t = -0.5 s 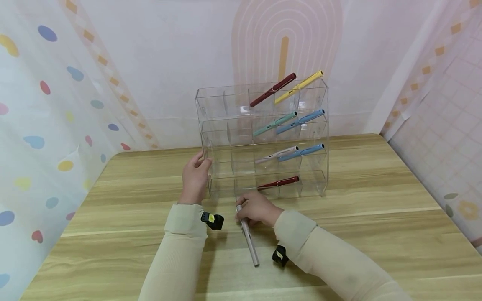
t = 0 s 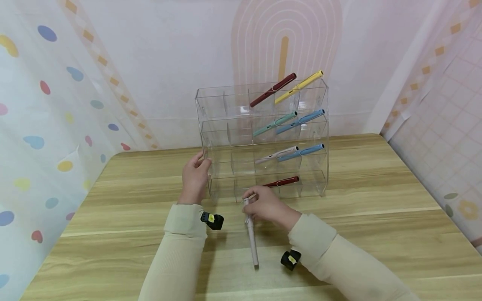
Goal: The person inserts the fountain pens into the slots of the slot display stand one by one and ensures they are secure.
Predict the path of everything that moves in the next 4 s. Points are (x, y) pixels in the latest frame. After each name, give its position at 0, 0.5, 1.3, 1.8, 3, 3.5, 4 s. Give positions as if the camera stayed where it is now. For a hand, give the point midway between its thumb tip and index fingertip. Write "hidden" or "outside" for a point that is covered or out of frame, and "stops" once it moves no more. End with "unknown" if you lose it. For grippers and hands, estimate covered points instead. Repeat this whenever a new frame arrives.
white fountain pen: (251, 232) (262, 221) (293, 195) (314, 180) (313, 174) (305, 177) (304, 179)
right hand: (232, 204) (247, 190) (289, 168) (314, 158) (317, 165) (306, 170) (304, 173)

